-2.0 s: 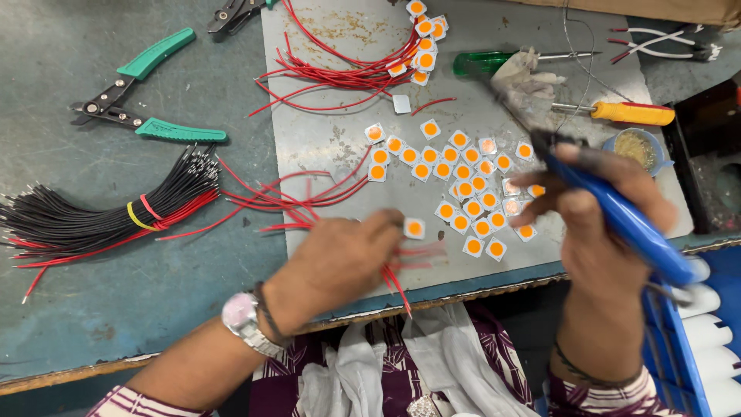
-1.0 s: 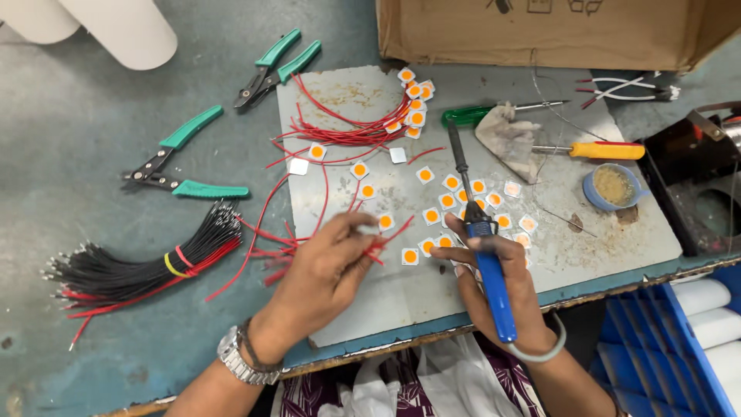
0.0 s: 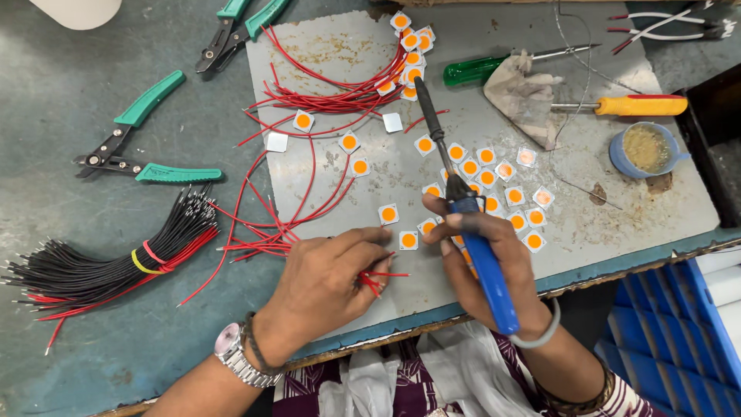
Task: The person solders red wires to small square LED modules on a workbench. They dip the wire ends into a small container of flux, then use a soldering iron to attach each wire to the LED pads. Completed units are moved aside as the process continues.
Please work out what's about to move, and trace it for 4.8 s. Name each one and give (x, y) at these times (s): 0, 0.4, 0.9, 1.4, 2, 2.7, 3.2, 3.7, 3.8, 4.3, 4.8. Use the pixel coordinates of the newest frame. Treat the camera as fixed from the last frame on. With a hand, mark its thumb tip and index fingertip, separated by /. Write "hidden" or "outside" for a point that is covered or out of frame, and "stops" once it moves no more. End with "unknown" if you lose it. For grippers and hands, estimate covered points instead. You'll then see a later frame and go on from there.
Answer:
blue soldering iron: (468, 218) (548, 235) (577, 275) (567, 278) (569, 280) (571, 277) (559, 223) (453, 215) (448, 214) (442, 222) (519, 232)
small bunch of red wires: (307, 253) (308, 251) (311, 250) (310, 250) (311, 250) (312, 251) (303, 244) (291, 238) (289, 240) (301, 246) (307, 247)
square orange LED module: (409, 240) (407, 241) (408, 239) (409, 239) (410, 239) (410, 240) (401, 206) (366, 168) stops
square orange LED module: (428, 228) (428, 228) (428, 228) (428, 228) (428, 228) (428, 228) (428, 228) (429, 227) (427, 231) (417, 240) (417, 241)
left hand: (386, 267)/(380, 257) (379, 269)/(380, 259) (391, 270)/(385, 257) (392, 271)/(387, 258) (389, 269)/(390, 254) (390, 271)/(390, 256) (384, 247)/(382, 221) (368, 226)/(368, 211) (375, 230)/(375, 216) (395, 262)/(389, 254) (398, 264)/(392, 254)
right hand: (449, 245)/(456, 221) (544, 264)/(557, 217) (564, 267)/(563, 251) (523, 270)/(522, 256) (531, 269)/(529, 254) (538, 265)/(539, 251) (530, 233)/(528, 198) (435, 239)/(439, 211) (426, 245)/(435, 211) (426, 249)/(429, 219) (498, 244)/(510, 218)

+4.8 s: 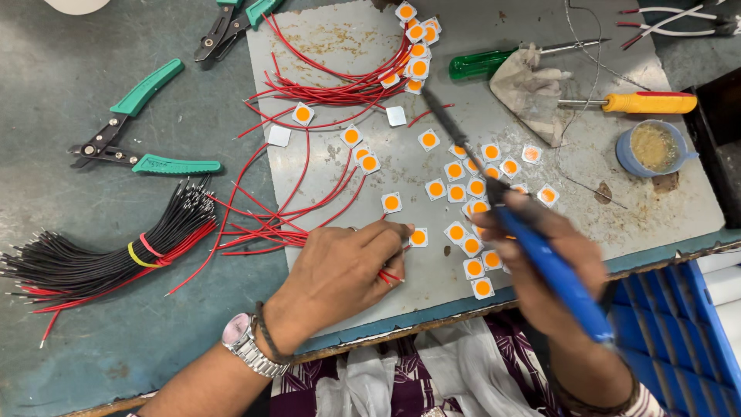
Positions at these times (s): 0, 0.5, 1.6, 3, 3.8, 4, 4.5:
blue soldering iron: (521, 229) (583, 277) (583, 274) (474, 237) (453, 219) (465, 222) (453, 235)
small bunch of red wires: (307, 241) (308, 242) (309, 240) (304, 239) (311, 248) (307, 254) (311, 257)
square orange LED module: (418, 236) (418, 236) (419, 234) (406, 171) stops
square orange LED module: (391, 203) (391, 203) (391, 203) (445, 233) (432, 242) (433, 254) (427, 257)
left hand: (398, 259)/(392, 249) (400, 262)/(394, 251) (402, 264)/(397, 249) (380, 237)/(377, 209) (396, 257)/(391, 244) (401, 267)/(400, 254) (402, 279)/(396, 268)
right hand: (500, 240)/(512, 215) (575, 267)/(572, 254) (547, 264)/(553, 249) (473, 250)/(465, 233) (430, 252)/(438, 217) (443, 252)/(447, 220) (439, 267)/(436, 240)

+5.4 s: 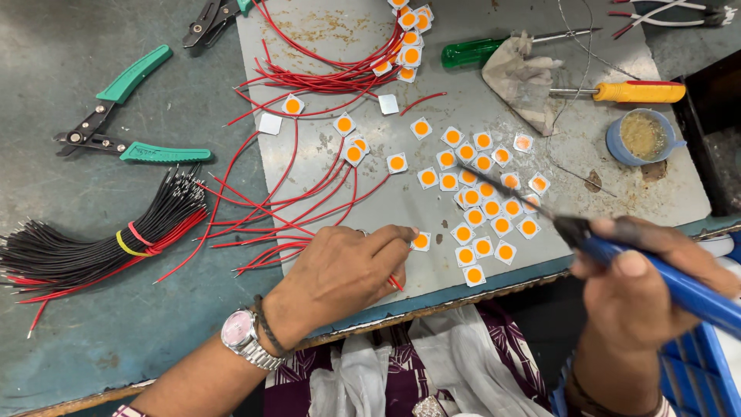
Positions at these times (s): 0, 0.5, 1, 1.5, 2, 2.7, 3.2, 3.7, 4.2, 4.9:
blue soldering iron: (602, 247) (580, 280) (575, 283) (577, 277) (591, 271) outside outside outside (617, 278) (579, 268)
small bunch of red wires: (310, 247) (310, 247) (311, 247) (311, 246) (312, 246) (294, 245) (291, 245) (289, 248) (303, 242) (307, 243)
square orange LED module: (420, 241) (421, 239) (420, 240) (421, 240) (421, 239) (402, 242) (403, 239) (403, 240) (410, 239) (415, 238)
left hand: (394, 275)/(398, 249) (397, 273)/(398, 250) (399, 278)/(394, 254) (399, 280)/(395, 253) (401, 282)/(396, 256) (376, 272)/(368, 265) (376, 266)/(368, 260) (376, 263)/(365, 263) (387, 277)/(383, 265) (395, 277)/(392, 252)
right hand: (624, 263)/(622, 233) (553, 275)/(550, 259) (542, 278)/(541, 264) (550, 273)/(547, 256) (583, 263)/(581, 247) outside outside outside (670, 280)/(641, 272) (550, 252)/(540, 245)

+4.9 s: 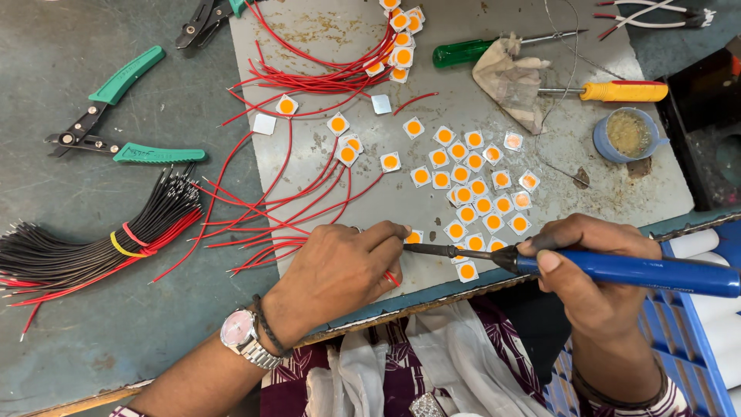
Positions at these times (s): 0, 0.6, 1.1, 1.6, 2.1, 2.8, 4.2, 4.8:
blue soldering iron: (573, 265) (579, 263) (552, 228) (471, 226) (466, 222) (468, 216) (466, 224) (447, 232)
small bunch of red wires: (304, 244) (306, 244) (305, 239) (274, 243) (330, 234) (327, 243) (345, 271) (347, 276)
square orange LED module: (412, 239) (414, 238) (417, 238) (408, 212) (394, 190) stops
square orange LED module: (455, 231) (455, 231) (455, 231) (432, 241) (429, 237) (423, 237) (423, 237) (422, 246)
left hand: (393, 278)/(390, 253) (397, 276)/(393, 251) (393, 265)/(386, 241) (349, 200)/(353, 175) (389, 242)/(389, 199) (346, 234)/(359, 241) (373, 276)/(371, 263) (372, 285)/(370, 277)
right hand: (545, 251)/(535, 244) (564, 250)/(553, 245) (528, 245)/(524, 219) (448, 252)/(460, 232) (435, 250)/(453, 228) (438, 241)/(457, 216) (432, 250)/(454, 226) (422, 263)/(436, 237)

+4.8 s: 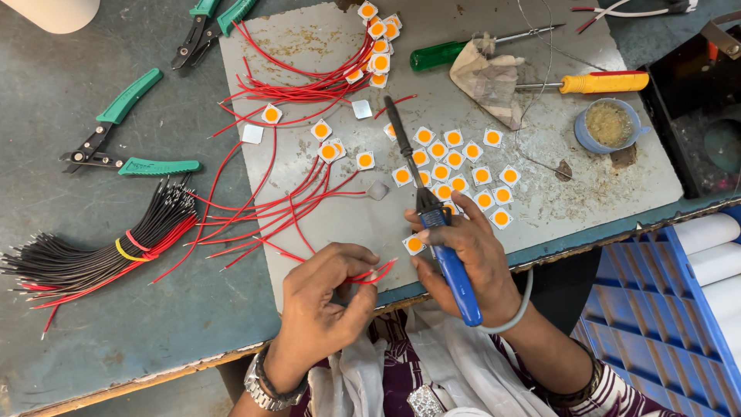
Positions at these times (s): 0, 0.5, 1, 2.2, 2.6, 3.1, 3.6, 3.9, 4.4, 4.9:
blue soldering iron: (439, 229) (436, 238) (549, 225) (563, 272) (560, 285) (568, 270) (570, 269) (583, 267) (578, 225) (477, 252)
small bunch of red wires: (342, 276) (342, 280) (343, 281) (336, 266) (333, 263) (333, 262) (333, 262) (333, 261) (316, 257) (343, 280)
square orange LED module: (415, 244) (416, 252) (410, 260) (420, 259) (418, 260) (419, 259) (419, 259) (419, 259) (371, 208) (378, 212)
left hand: (367, 283)/(364, 276) (395, 299)/(390, 289) (396, 300)/(385, 291) (389, 296)/(394, 278) (389, 295)/(393, 280) (388, 293)/(394, 277) (389, 291)/(393, 276) (388, 292)/(391, 277) (361, 252)/(361, 233) (396, 297)/(403, 269)
right hand: (417, 262)/(426, 235) (426, 265)/(424, 244) (517, 248)/(540, 225) (535, 267)/(540, 251) (523, 279)/(528, 267) (540, 268)/(543, 252) (544, 266)/(544, 245) (571, 258)/(572, 240) (569, 253)/(568, 218) (450, 282)/(462, 256)

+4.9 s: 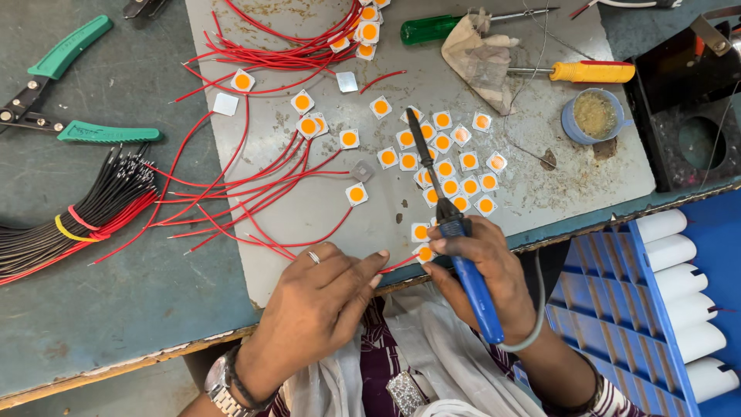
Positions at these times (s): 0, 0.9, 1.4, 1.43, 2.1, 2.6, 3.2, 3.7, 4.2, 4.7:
blue soldering iron: (456, 237) (442, 241) (443, 242) (444, 242) (447, 246) (592, 283) (566, 286) (573, 285) (574, 248) (449, 214)
small bunch of red wires: (318, 264) (316, 278) (316, 281) (316, 281) (320, 274) (322, 272) (324, 271) (325, 272) (317, 269) (275, 253)
square orange LED module: (425, 253) (410, 249) (409, 254) (410, 254) (405, 254) (408, 253) (410, 252) (410, 253) (407, 245) (359, 195)
left hand: (374, 282)/(382, 254) (373, 297)/(373, 278) (384, 305)/(382, 282) (385, 303)/(383, 280) (389, 301)/(378, 282) (391, 298)/(380, 279) (395, 294)/(386, 276) (394, 292)/(385, 279) (389, 281)/(379, 269) (334, 255)/(332, 238)
right hand: (428, 267)/(442, 242) (413, 272)/(426, 248) (419, 267)/(430, 250) (419, 267)/(430, 250) (428, 268)/(438, 248) (606, 282)/(612, 262) (536, 279)/(538, 263) (551, 280)/(554, 266) (569, 250)/(564, 223) (429, 237)/(435, 216)

